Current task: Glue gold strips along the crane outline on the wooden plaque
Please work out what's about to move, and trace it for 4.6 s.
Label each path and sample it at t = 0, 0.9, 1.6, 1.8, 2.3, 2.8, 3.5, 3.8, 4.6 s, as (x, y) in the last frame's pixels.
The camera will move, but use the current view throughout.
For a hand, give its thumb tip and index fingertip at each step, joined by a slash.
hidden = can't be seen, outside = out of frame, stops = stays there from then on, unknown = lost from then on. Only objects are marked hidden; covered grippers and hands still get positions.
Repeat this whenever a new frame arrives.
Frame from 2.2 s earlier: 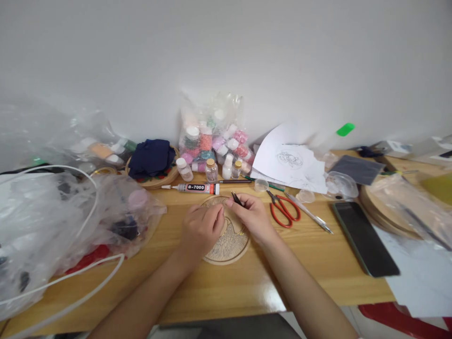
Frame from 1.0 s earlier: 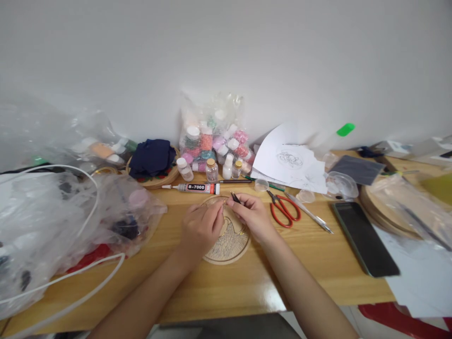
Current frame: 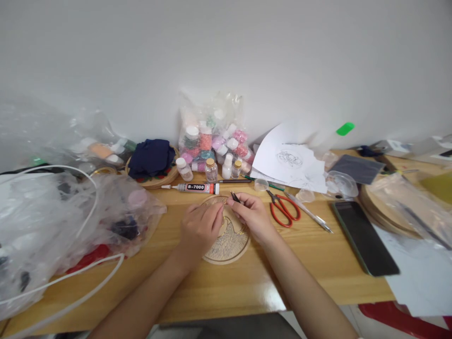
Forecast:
thin gold strip: (229, 213) (228, 209) (228, 209) (228, 209) (228, 206) stops

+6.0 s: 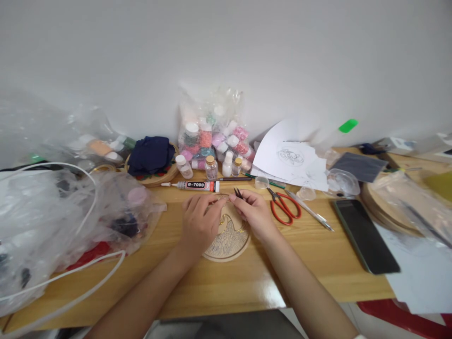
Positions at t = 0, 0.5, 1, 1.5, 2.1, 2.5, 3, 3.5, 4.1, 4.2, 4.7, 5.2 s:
black tweezers: (239, 195) (239, 196) (239, 196) (240, 195) (232, 207) (239, 196) (239, 197) (244, 195) (245, 198) (244, 199) (242, 202) (240, 203)
thin gold strip: (229, 203) (228, 203) (228, 201) (224, 216) (218, 222) (229, 196) (234, 187) (234, 209) (236, 226) stops
left hand: (220, 204)/(226, 201) (220, 204)/(226, 201) (219, 203)/(223, 199) (211, 199)/(213, 193) (213, 200)/(213, 192) (221, 204)/(226, 204) (225, 206)/(229, 211) (223, 208)/(225, 216) (225, 211)/(226, 219) (223, 209)/(224, 217) stops
right hand: (229, 195)/(234, 205) (228, 196)/(232, 203) (228, 196)/(232, 203) (231, 196)/(233, 203) (222, 207)/(217, 209) (229, 194)/(227, 200) (228, 196)/(224, 200) (233, 193)/(238, 203) (234, 199)/(246, 207) (234, 200)/(245, 208) (231, 204)/(240, 213) (230, 205)/(238, 214)

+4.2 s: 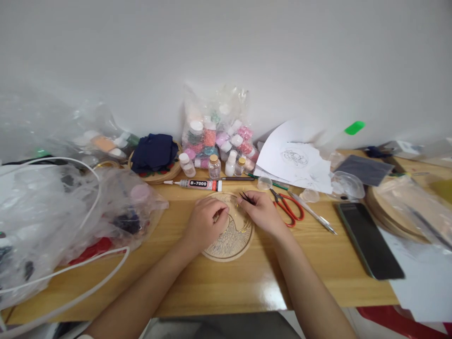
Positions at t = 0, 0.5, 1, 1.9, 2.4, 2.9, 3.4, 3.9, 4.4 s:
right hand: (236, 199)/(247, 208) (234, 204)/(243, 213) (233, 204)/(240, 214) stops

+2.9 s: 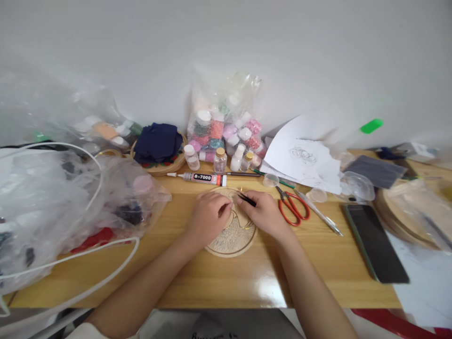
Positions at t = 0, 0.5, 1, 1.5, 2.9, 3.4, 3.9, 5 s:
left hand: (228, 204)/(228, 212) (228, 204)/(228, 212) (229, 205)/(228, 212) (231, 212)/(230, 214) (231, 211)/(231, 213) (230, 210)/(231, 213) (235, 216)/(231, 214) (233, 216)/(231, 213)

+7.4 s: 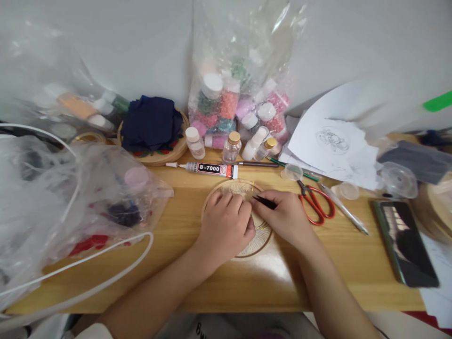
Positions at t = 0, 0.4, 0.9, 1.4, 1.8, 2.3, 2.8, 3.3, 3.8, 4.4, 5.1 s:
black tweezers: (266, 202) (266, 202) (266, 202) (265, 202) (265, 202) (266, 202) (265, 203) (265, 203) (267, 201) (265, 201) (276, 204)
left hand: (247, 215)/(246, 215) (246, 215)/(245, 216) (246, 215)/(245, 215) (247, 215)/(244, 216) (247, 216)/(245, 217) (248, 217)/(245, 216) (244, 217)/(245, 217) (239, 217)/(245, 216) (239, 216)/(244, 216) (238, 215)/(244, 214) (257, 213)/(257, 222)
right hand: (253, 201)/(254, 211) (252, 200)/(253, 211) (252, 201)/(253, 210) (254, 201)/(256, 212) (254, 201)/(257, 212) (254, 201)/(256, 212) (253, 200)/(256, 212) (252, 200)/(255, 212) (253, 199)/(263, 214) (253, 199)/(261, 212) (263, 207)/(262, 214)

